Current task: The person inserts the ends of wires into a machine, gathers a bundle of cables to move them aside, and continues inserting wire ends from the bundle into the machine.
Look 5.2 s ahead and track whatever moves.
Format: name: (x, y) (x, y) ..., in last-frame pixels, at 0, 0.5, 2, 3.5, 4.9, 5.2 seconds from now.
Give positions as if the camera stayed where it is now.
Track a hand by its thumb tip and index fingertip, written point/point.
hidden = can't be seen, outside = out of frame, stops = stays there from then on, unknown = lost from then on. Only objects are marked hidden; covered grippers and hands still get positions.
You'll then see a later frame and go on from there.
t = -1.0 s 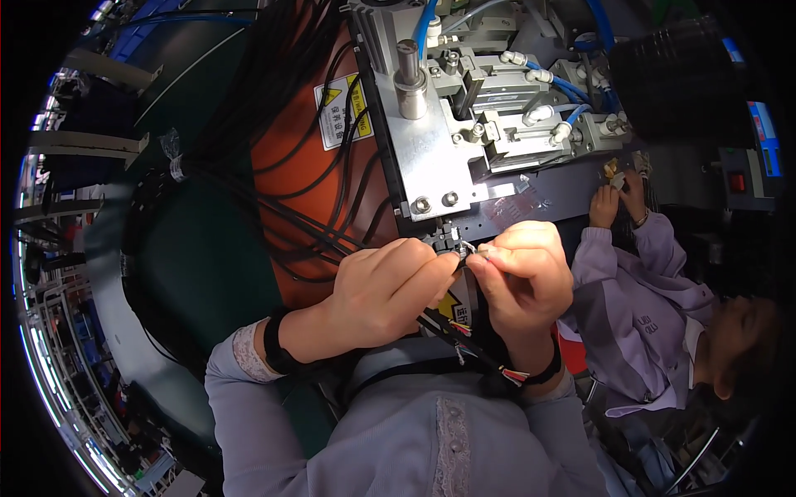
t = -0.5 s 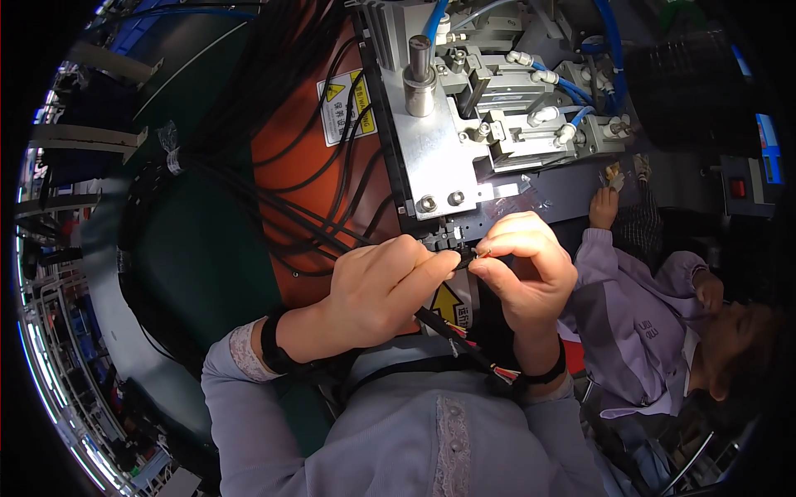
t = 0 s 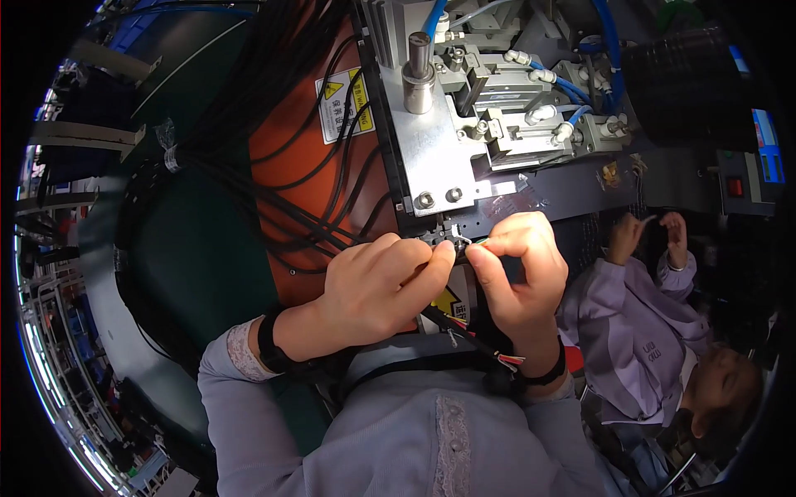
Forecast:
bundle of black cables: (317, 226) (306, 228) (310, 224) (318, 216) (303, 224) (302, 222)
black cable with colored wire ends: (456, 247) (446, 234) (377, 224) hidden hidden hidden
black cable with colored wire ends: hidden hidden hidden (462, 249) (432, 234) hidden
black cable with colored wire ends: hidden hidden hidden hidden (462, 309) (472, 282)
left hand: (432, 274)/(446, 247) (419, 271)/(451, 239) (408, 253)/(418, 232) (433, 260)/(450, 243) (403, 263)/(416, 240) (443, 259)/(449, 234)
right hand: (468, 246)/(488, 246) (460, 225)/(468, 230) (477, 220)/(488, 210) (474, 250)/(489, 249) (456, 226)/(463, 224) (481, 302)/(499, 282)

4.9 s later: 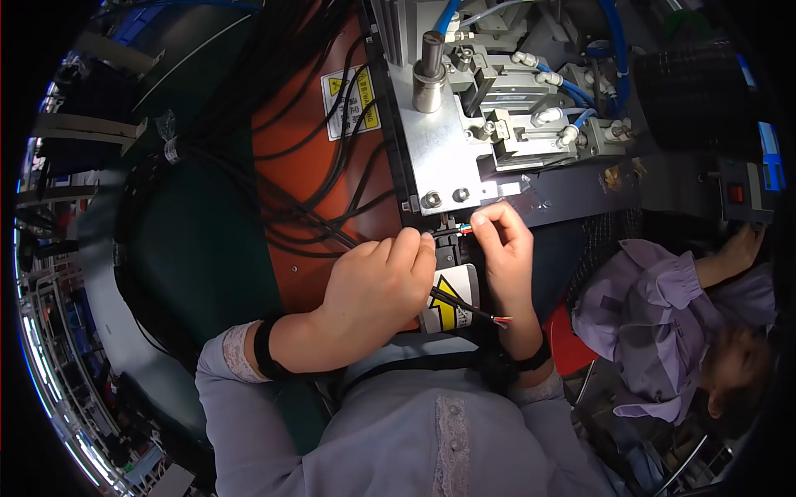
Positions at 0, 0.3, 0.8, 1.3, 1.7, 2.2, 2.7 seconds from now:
black cable with colored wire ends: (473, 309) (486, 282) (484, 260) (474, 255) (466, 238) (454, 227) (454, 234)
left hand: (414, 262)/(427, 239) (457, 259)/(464, 234) (466, 276)/(463, 263) (450, 272)/(457, 261) (447, 273)/(471, 250) (439, 251)/(463, 229) (423, 261)/(438, 245)
right hand: (466, 226)/(473, 224) (494, 302)/(513, 283) (485, 251)/(501, 237) (489, 248)/(502, 249) (479, 234)/(487, 237) (473, 222)/(477, 226) (478, 225)/(484, 228)

